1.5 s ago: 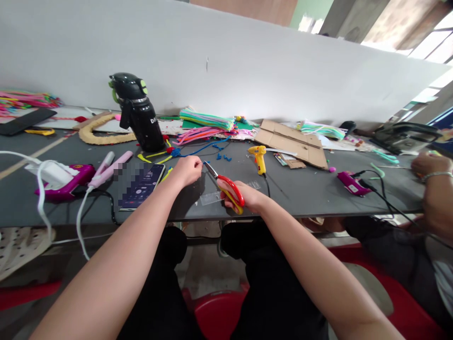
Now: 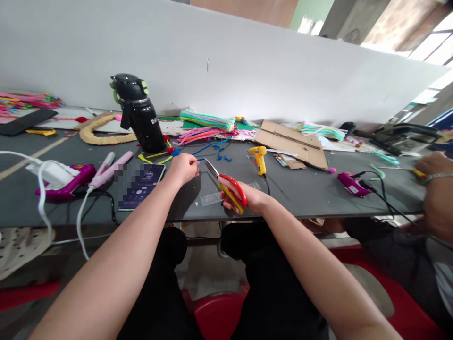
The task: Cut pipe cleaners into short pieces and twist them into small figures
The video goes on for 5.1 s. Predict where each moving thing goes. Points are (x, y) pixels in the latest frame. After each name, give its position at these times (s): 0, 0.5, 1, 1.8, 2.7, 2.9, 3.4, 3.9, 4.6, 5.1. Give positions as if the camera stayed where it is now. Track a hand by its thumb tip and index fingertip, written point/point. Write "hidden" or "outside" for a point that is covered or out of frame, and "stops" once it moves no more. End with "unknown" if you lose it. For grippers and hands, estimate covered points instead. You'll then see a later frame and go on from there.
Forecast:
red and yellow scissors: (224, 183) (223, 183) (222, 184) (221, 183) (224, 176) (236, 157) (226, 152) (210, 181) (191, 163) (191, 163)
short blue pipe cleaner: (201, 160) (203, 162) (203, 162) (201, 162) (200, 163) (200, 163) (179, 146) (148, 122) hidden hidden
left hand: (199, 164)/(198, 172) (202, 166)/(201, 174) (202, 166)/(202, 174) (200, 164)/(200, 169) (198, 167)/(197, 170) (201, 167)/(199, 170) (182, 131)/(189, 135) (155, 129)/(155, 130) (188, 159)/(188, 162) (207, 170)/(207, 175)
right hand: (219, 177)/(223, 199) (215, 179)/(223, 198) (213, 180)/(223, 198) (210, 182)/(224, 199) (217, 177)/(227, 191) (231, 158)/(226, 171) (215, 155)/(218, 166) (209, 187)/(222, 190) (212, 161)/(211, 163) (224, 147)/(219, 144)

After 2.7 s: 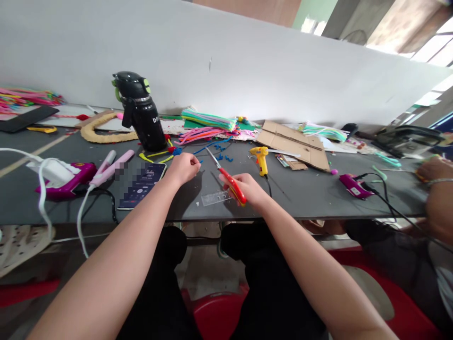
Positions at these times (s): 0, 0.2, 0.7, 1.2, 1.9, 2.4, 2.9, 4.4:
red and yellow scissors: (226, 177) (238, 156) (227, 151) (209, 181) (187, 156) stops
short blue pipe cleaner: (201, 162) (201, 163) (180, 146) (150, 121) hidden hidden (220, 173) (227, 176)
left hand: (199, 166)/(198, 170) (202, 167)/(200, 170) (184, 130)/(191, 134) (157, 128)/(156, 129) (189, 158)/(189, 162) (208, 170)/(208, 175) (216, 175)/(216, 181) (224, 180)/(224, 185)
right hand: (219, 177)/(228, 192) (234, 158)/(228, 171) (217, 154)/(220, 166) (210, 187)/(223, 191) (213, 161)/(212, 163) (225, 147)/(220, 144) (228, 146)/(225, 136) (216, 146)/(217, 143)

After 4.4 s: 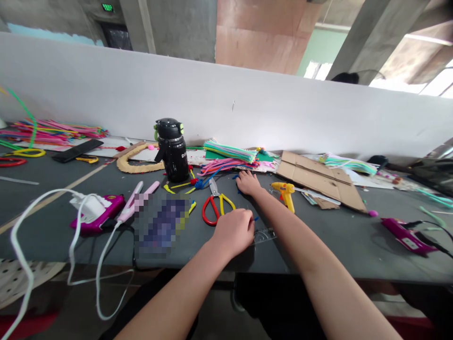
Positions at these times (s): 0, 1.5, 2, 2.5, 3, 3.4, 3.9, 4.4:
pile of cut blue pipe cleaner pieces: hidden hidden (230, 186) (232, 189) (240, 192) (240, 191) (235, 193) hidden
left hand: (251, 223)/(251, 228) (253, 226)/(252, 229) (251, 224)/(251, 228) (226, 201)/(226, 208) (231, 182)/(231, 183) (237, 191)/(237, 195) (232, 186)/(234, 184) (236, 189)/(245, 189)
right hand: (238, 178)/(238, 174) (229, 179)/(226, 172) (232, 190)/(230, 189) (233, 185)/(231, 180) (246, 189)/(243, 184) (248, 188)/(239, 186) (242, 182)/(234, 180) (245, 177)/(240, 175)

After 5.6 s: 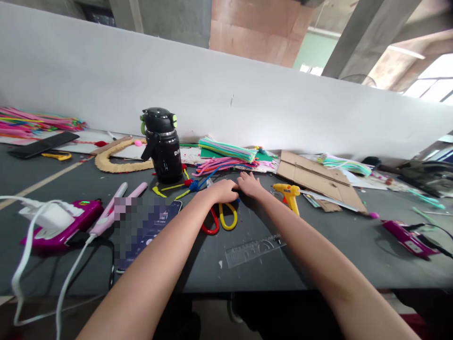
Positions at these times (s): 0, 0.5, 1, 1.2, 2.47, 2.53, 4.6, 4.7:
red and yellow scissors: (219, 212) (219, 212) (219, 212) (219, 212) (219, 212) (219, 212) (224, 182) (225, 180)
left hand: (233, 195)/(242, 194) (231, 192)/(237, 191) (229, 193)/(237, 193) (230, 194)/(236, 194) (226, 193)/(236, 191) (223, 190)/(231, 188) (213, 172)/(214, 169) unknown

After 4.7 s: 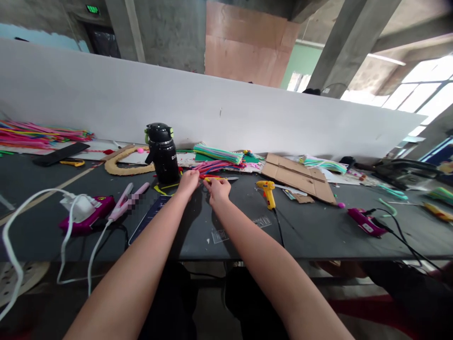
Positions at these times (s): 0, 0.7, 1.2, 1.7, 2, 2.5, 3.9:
clear plastic ruler: (241, 230) (241, 230) (241, 230) (241, 230) (241, 230) (241, 230) (218, 230)
right hand: (210, 179)/(219, 180) (229, 175)/(231, 180) (235, 203)/(234, 203) (234, 208)/(231, 205) (234, 209)/(232, 208) (214, 185)/(209, 183) (227, 231)/(224, 222)

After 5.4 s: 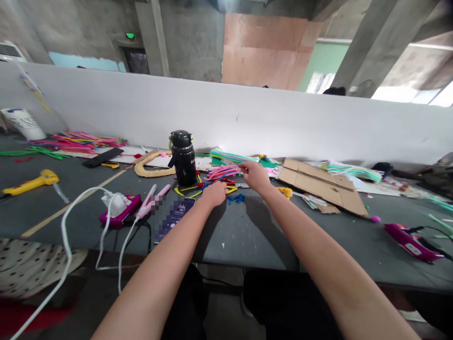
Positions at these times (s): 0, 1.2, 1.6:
red and yellow scissors: (231, 187) (230, 176) (210, 155)
clear plastic ruler: (232, 165) (248, 136) (246, 151)
left hand: (227, 190)/(225, 192) (220, 159)/(221, 163) (196, 142)/(196, 148)
right hand: (244, 170)/(238, 168) (255, 145)/(249, 141) (254, 161)/(249, 157)

